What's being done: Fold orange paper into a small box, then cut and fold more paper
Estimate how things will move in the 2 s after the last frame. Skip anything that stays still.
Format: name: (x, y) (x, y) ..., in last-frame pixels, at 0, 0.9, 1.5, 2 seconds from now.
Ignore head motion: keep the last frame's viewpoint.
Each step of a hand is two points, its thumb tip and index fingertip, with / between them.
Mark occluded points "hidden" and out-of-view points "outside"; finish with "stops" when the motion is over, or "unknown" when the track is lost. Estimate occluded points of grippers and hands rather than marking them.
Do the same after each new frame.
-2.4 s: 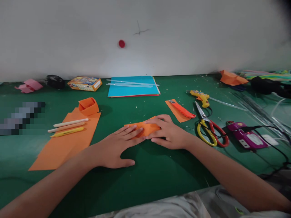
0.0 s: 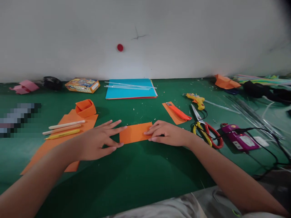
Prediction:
left hand: (114, 146)/(123, 148) (124, 139)/(126, 124) (123, 140)/(130, 129) (123, 144)/(128, 137)
right hand: (152, 141)/(147, 143) (155, 131)/(149, 120) (159, 124)/(151, 122) (162, 122)/(158, 128)

